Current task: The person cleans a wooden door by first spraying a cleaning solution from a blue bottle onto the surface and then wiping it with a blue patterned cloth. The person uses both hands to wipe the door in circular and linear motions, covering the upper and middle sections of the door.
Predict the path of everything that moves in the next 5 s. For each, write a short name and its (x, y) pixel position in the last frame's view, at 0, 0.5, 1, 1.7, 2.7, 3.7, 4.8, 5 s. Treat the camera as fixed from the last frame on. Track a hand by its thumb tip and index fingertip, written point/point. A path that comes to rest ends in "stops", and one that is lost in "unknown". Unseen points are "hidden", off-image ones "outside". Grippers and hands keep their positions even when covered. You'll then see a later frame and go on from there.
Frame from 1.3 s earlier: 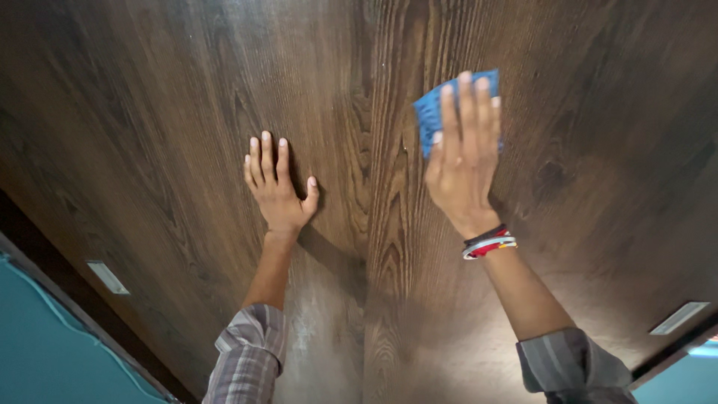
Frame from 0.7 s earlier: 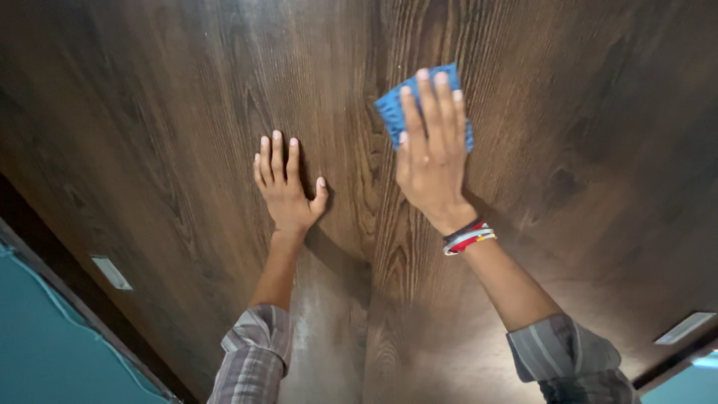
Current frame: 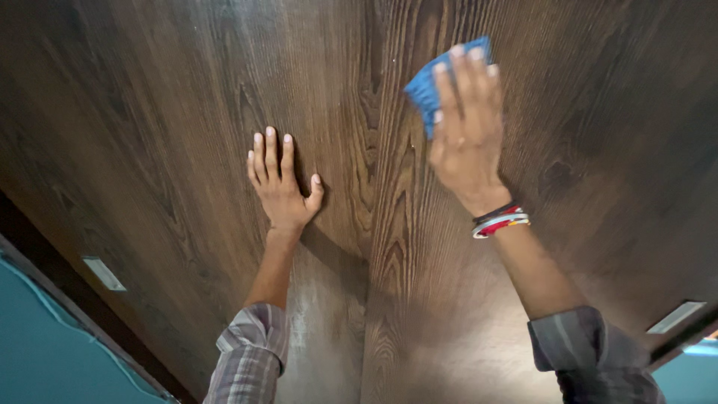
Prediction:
blue patterned cloth: (451, 88) (561, 86) (441, 131) (449, 131) (472, 126) (614, 112) (534, 147) (587, 130)
left hand: (314, 171)/(286, 135) (314, 172)/(286, 135) (315, 173)/(286, 135) (315, 172)/(286, 136) (316, 173)/(286, 136) (462, 175)/(461, 123) stops
right hand: (442, 108)/(444, 62) (538, 95)/(576, 50) (425, 157)/(422, 117) (444, 155)/(436, 119) (453, 148)/(457, 110) (590, 123)/(616, 81) (524, 172)/(520, 139) (567, 151)/(574, 111)

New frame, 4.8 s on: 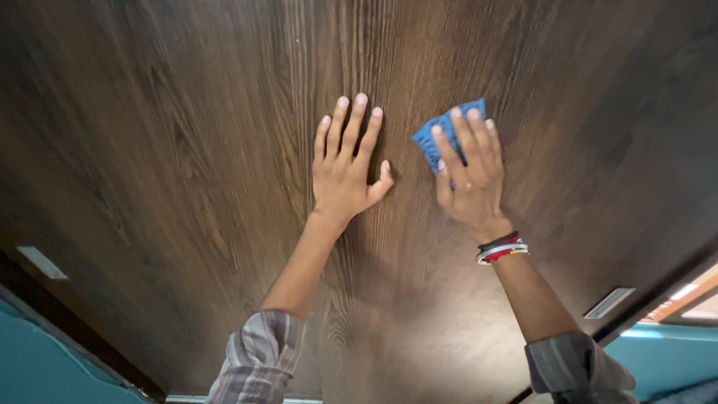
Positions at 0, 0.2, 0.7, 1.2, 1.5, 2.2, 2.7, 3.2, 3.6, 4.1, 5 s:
blue patterned cloth: (452, 135) (500, 118) (539, 123) (480, 147) (555, 124) (591, 117) (530, 149) (669, 99) (685, 99) (530, 166) (576, 114)
left hand: (385, 161)/(376, 110) (382, 160)/(374, 110) (383, 161)/(373, 111) (398, 177)/(387, 133) (466, 156)/(468, 100) (488, 157)/(492, 104) (492, 157)/(495, 104) (490, 156)/(494, 105) (490, 156)/(493, 104) (492, 156)/(495, 104) (489, 159)/(484, 110)
right hand: (445, 160)/(439, 127) (483, 139)/(488, 99) (513, 135)/(538, 96) (473, 173)/(466, 136) (539, 144)/(546, 102) (565, 140)/(574, 100) (521, 174)/(518, 140) (642, 113)/(681, 68) (658, 113)/(697, 71) (517, 188)/(514, 158) (547, 126)/(583, 99)

